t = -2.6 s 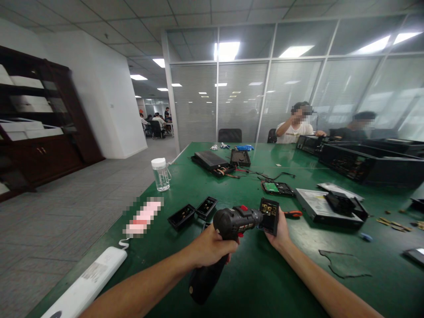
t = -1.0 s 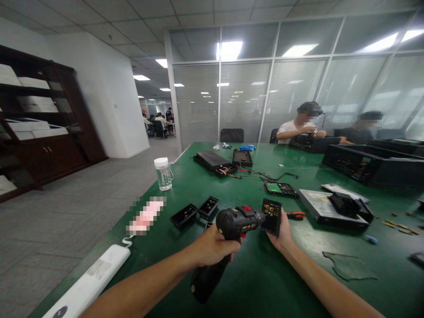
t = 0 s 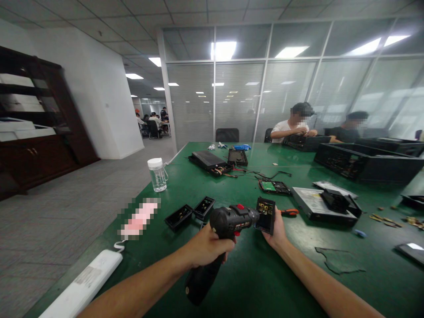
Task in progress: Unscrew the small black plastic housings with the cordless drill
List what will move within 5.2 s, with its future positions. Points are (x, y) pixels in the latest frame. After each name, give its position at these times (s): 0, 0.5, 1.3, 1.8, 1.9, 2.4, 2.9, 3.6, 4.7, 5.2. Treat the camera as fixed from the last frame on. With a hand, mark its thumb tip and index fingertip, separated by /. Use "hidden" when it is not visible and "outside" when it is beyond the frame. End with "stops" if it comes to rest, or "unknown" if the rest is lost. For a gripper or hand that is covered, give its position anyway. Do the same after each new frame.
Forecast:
black and red cordless drill: (222, 236) (221, 233) (216, 219) stops
left hand: (234, 247)/(236, 243) (232, 245)/(234, 244) (222, 231)/(227, 231) stops

